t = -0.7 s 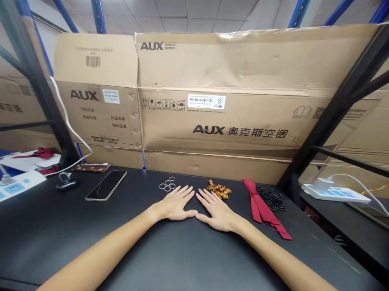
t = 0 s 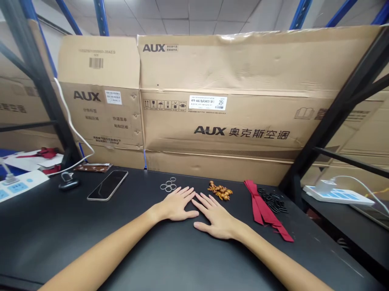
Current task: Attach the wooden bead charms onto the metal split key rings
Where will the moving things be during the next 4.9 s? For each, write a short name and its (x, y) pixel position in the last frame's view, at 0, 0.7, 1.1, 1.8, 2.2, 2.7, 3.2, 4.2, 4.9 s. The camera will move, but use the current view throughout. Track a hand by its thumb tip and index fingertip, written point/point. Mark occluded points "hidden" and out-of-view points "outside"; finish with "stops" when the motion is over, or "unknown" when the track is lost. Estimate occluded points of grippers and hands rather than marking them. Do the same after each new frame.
metal split key ring: (174, 187) (174, 187) (174, 187) (179, 188) (184, 192) (191, 196) (192, 197) (195, 199) (196, 200)
wooden bead charm: hidden hidden hidden hidden (213, 190) (212, 196) (206, 199) (202, 200) (203, 200)
left hand: (198, 215)/(197, 193) (198, 214)/(197, 192) (199, 213)/(198, 193) (198, 214)/(198, 194) (195, 201)/(191, 188) (193, 201)/(196, 193) (194, 200)/(193, 203) (194, 197)/(194, 200) (194, 195)/(194, 200)

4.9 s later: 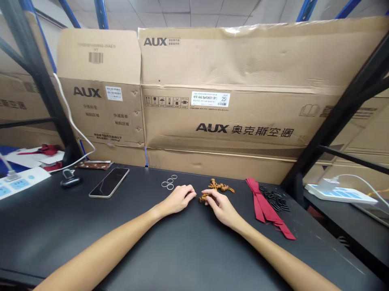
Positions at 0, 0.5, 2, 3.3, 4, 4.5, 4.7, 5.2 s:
left hand: (196, 193)/(195, 198) (198, 198)/(195, 202) (199, 202)/(197, 203) (200, 200)/(200, 205) stops
right hand: (207, 196)/(201, 194) (206, 199)/(200, 197) (204, 205)/(199, 202) (204, 198)/(205, 199) (204, 197)/(204, 200) (204, 198)/(203, 200) (203, 200)/(202, 200) (202, 203)/(202, 205)

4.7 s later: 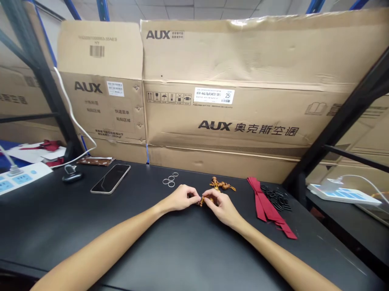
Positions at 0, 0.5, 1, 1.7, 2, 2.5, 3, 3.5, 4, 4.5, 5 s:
wooden bead charm: (204, 200) (205, 202) (206, 207) (200, 207) (201, 201) (205, 199) (207, 196) (207, 195) (207, 195) (208, 195) (205, 198)

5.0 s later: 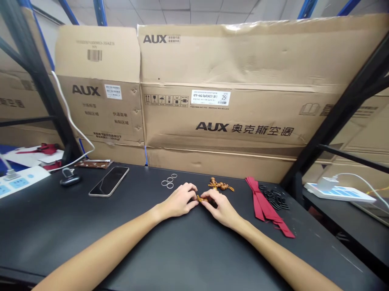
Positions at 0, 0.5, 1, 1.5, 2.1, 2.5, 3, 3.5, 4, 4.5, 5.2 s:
metal split key ring: (197, 198) (195, 197) (184, 174) stops
metal split key ring: (170, 186) (170, 186) (170, 186) (170, 186) (170, 186) (170, 186) (170, 186) (170, 186) (184, 187) (189, 190) (195, 195)
wooden bead charm: (204, 199) (203, 196) (187, 171) stops
left hand: (198, 202)/(197, 203) (196, 199)/(196, 199) (198, 201)/(197, 193) (199, 205)/(198, 191) (199, 204)/(198, 191) (199, 204)/(198, 191) (199, 203)/(198, 191) (199, 202)/(197, 191) (199, 203)/(200, 194) (198, 202)/(198, 192) (196, 200)/(198, 199)
right hand: (204, 200)/(202, 199) (206, 197)/(205, 193) (202, 205)/(199, 196) (200, 209)/(197, 194) (200, 207)/(199, 192) (201, 208)/(199, 193) (200, 208)/(199, 193) (200, 208)/(199, 193) (203, 204)/(201, 192) (221, 195)/(215, 191) (219, 197)/(214, 196)

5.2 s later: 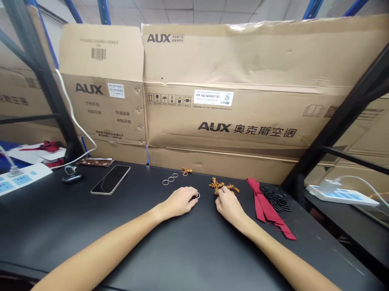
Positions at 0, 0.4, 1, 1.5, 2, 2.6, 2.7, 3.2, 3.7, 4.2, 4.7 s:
wooden bead charm: (218, 192) (213, 195) (211, 200) (209, 201) (207, 201) (208, 202) (209, 202) (209, 202) (208, 201) stops
right hand: (220, 197)/(215, 196) (219, 197)/(210, 192) (209, 199)/(210, 203) (208, 199)/(209, 204) (205, 200)/(206, 204) (205, 201)/(206, 204) (205, 200)/(207, 204) (205, 201)/(206, 205) (206, 200)/(208, 204) stops

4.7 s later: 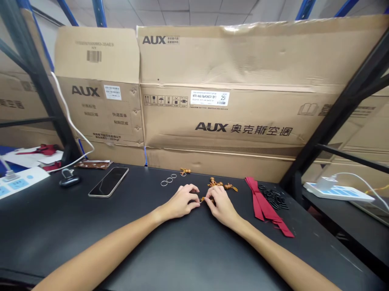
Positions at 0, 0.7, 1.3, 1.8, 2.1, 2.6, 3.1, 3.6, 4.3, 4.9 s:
metal split key ring: (199, 200) (189, 176) stops
metal split key ring: (163, 183) (163, 183) (163, 183) (163, 183) (163, 183) (163, 183) (167, 183) (178, 189) (196, 197) (198, 199)
wooden bead charm: (205, 199) (196, 173) stops
wooden bead charm: hidden (219, 186) (219, 186) (219, 186) (219, 186) (219, 186) (215, 190) (211, 194) (203, 199) (203, 202)
left hand: (200, 204)/(200, 206) (200, 203)/(198, 194) (198, 204)/(196, 191) (198, 204)/(196, 191) (198, 204)/(196, 191) (197, 203)/(196, 191) (196, 199)/(191, 188) (196, 201)/(197, 192) (195, 196)/(195, 200) (198, 196)/(198, 202)
right hand: (206, 198)/(207, 202) (203, 203)/(200, 196) (201, 208)/(199, 194) (201, 207)/(199, 193) unknown

